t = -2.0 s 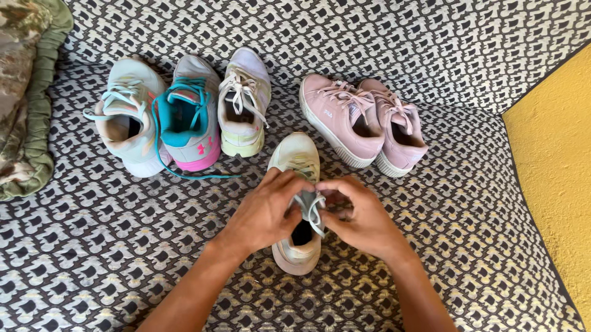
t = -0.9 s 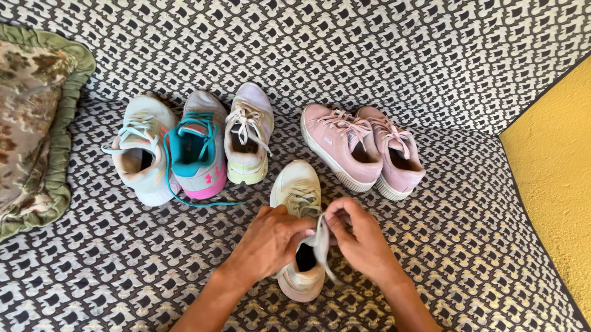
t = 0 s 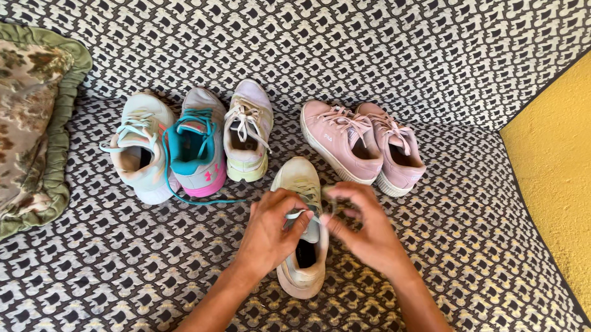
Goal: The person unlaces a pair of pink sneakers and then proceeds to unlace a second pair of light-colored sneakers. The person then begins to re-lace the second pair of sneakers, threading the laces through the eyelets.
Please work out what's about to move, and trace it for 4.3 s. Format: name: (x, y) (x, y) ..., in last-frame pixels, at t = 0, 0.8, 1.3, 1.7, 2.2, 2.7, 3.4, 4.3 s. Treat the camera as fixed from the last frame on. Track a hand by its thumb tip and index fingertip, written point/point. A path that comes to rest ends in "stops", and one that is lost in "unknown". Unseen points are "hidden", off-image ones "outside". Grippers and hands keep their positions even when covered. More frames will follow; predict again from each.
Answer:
pale mint shoelace: (306, 208) (314, 211) (291, 204) (304, 198) (290, 188) (274, 196) (305, 216) (314, 215)
left hand: (309, 216)/(304, 210) (304, 223)/(304, 215) (263, 181)/(254, 168) (288, 218)/(294, 195) (294, 216)/(298, 195) (237, 177)/(236, 156) (293, 229)/(281, 228) (292, 227)/(281, 228)
right hand: (326, 219)/(329, 198) (320, 233)/(317, 211) (315, 229)/(313, 212) (308, 234)/(312, 219) (303, 233)/(303, 216) (301, 234)/(301, 221) (324, 235)/(330, 231) (337, 216)/(340, 212)

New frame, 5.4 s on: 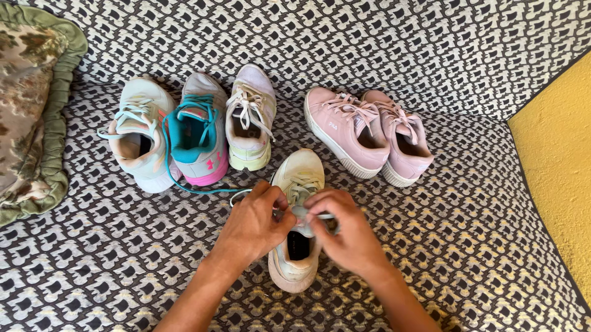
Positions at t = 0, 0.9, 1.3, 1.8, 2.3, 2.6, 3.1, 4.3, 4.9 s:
left hand: (290, 215)/(280, 210) (290, 221)/(292, 202) (289, 206)/(290, 187) (301, 220)/(303, 194) (291, 210)/(291, 184) (292, 215)/(286, 203) (283, 200)/(280, 196) (298, 207)/(290, 198) (293, 205)/(285, 188)
right hand: (307, 221)/(309, 216) (324, 206)/(330, 180) (329, 218)/(326, 191) (326, 215)/(322, 189) (322, 221)/(318, 192) (318, 223)/(315, 192) (315, 225)/(313, 194) (315, 227)/(314, 195) (310, 229)/(308, 197)

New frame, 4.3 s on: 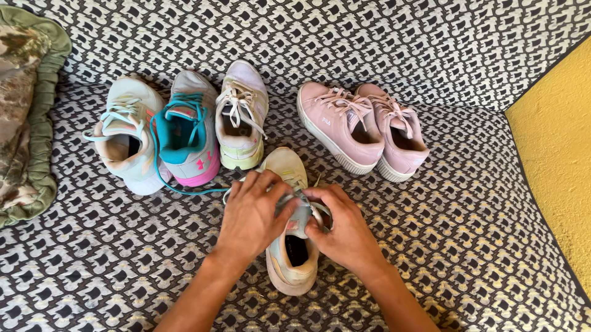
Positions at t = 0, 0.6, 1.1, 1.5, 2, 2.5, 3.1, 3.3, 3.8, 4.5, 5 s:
pale mint shoelace: (297, 196) (292, 196) (288, 194) (277, 194) (279, 201) (268, 199) (275, 196) (252, 206) (279, 202) (253, 191) (253, 191)
left hand: (291, 206)/(283, 197) (286, 205)/(278, 188) (285, 202)/(280, 196) (252, 168)/(241, 158) (254, 182)/(254, 177) (223, 173)/(227, 162) (241, 167)/(244, 170) (218, 150)/(206, 143) (295, 238)/(273, 199) (299, 233)/(278, 204) (298, 234)/(279, 204)
right hand: (309, 226)/(307, 193) (305, 229)/(302, 196) (305, 229)/(300, 198) (316, 219)/(311, 195) (315, 222)/(311, 197) (312, 225)/(309, 198) (320, 220)/(315, 192) (315, 222)/(310, 198) (312, 203)/(315, 198) (302, 208)/(300, 188) (306, 205)/(309, 200)

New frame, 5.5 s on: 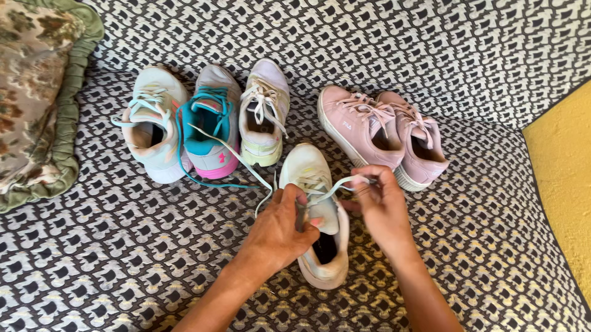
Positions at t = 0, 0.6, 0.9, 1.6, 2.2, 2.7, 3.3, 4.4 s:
pale mint sneaker with pink stripes: (315, 217) (313, 213) (320, 220) (317, 208) (317, 212) (314, 219) (305, 223) (302, 224)
pale mint shoelace: (313, 191) (313, 190) (322, 193) (316, 189) (321, 184) (312, 186) (316, 192) (274, 183)
left hand: (316, 227)/(299, 203) (314, 226)/(298, 201) (321, 227)/(296, 200) (314, 225)/(290, 199) (321, 216)/(315, 180) (300, 182)/(300, 178) (314, 200)/(305, 196) (314, 208)/(307, 199)
right hand: (358, 179)/(357, 172) (353, 181)/(350, 177) (385, 168)/(394, 154) (373, 182)/(363, 184) (340, 202)/(346, 174) (335, 222)/(333, 187) (328, 228)/(326, 188) (326, 225)/(330, 201)

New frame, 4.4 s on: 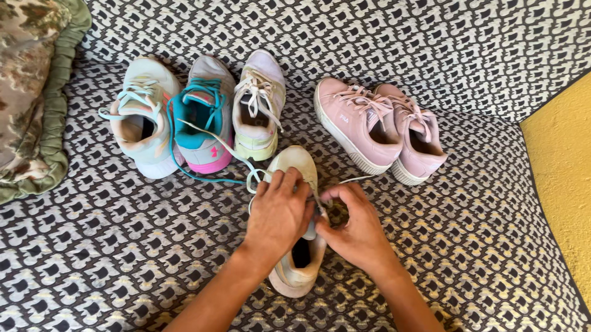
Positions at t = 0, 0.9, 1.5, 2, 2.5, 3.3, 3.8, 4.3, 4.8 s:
pale mint sneaker with pink stripes: (297, 221) (305, 222) (306, 221) (311, 223) (308, 223) (315, 220) (315, 222) (315, 222) (310, 230)
pale mint shoelace: (269, 180) (268, 181) (254, 178) (269, 181) (276, 184) (309, 191) (313, 190) (308, 191) (306, 192)
left hand: (309, 205)/(302, 196) (306, 199)/(299, 189) (320, 229)/(300, 203) (309, 227)/(291, 197) (302, 229)/(289, 200) (323, 197)/(306, 164) (322, 203)/(305, 172) (309, 228)/(293, 184) (310, 221)/(302, 184)
right hand: (321, 222)/(325, 198) (333, 210)/(346, 215) (321, 215)/(316, 199) (335, 187)/(337, 171) (351, 181)/(353, 176) (358, 198)/(364, 176) (349, 202)/(354, 189) (334, 200)/(331, 196) (318, 214)/(316, 205)

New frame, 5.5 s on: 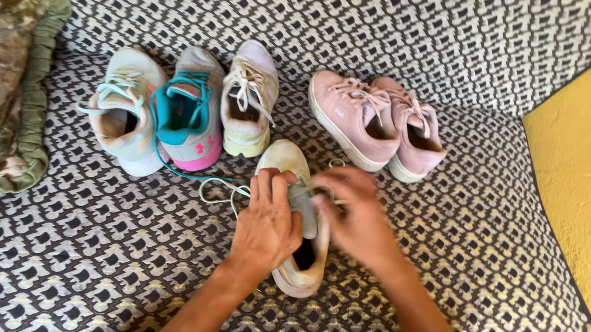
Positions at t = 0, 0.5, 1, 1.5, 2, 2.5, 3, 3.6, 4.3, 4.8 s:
pale mint sneaker with pink stripes: (297, 219) (303, 218) (299, 223) (296, 230) (289, 238) (296, 234) (310, 222) (306, 225) (332, 218) (319, 221)
pale mint shoelace: (298, 188) (305, 184) (304, 188) (301, 191) (267, 197) (234, 192) (225, 172) (232, 177) (275, 195) (247, 188)
left hand: (293, 214)/(290, 182) (295, 214)/(292, 182) (307, 215)/(296, 194) (300, 205)/(296, 186) (250, 166)/(245, 151) (296, 198)/(289, 191) (297, 194)/(292, 176) (299, 199)/(292, 191) (264, 169)/(264, 169) (318, 219)/(310, 188)
right hand: (323, 200)/(324, 181) (378, 173)/(371, 175) (320, 214)/(322, 197) (319, 216)/(327, 214) (317, 219)/(323, 218) (321, 212)/(332, 213) (333, 206)/(338, 206) (331, 210)/(339, 212) (360, 199)/(367, 202) (327, 203)/(322, 185)

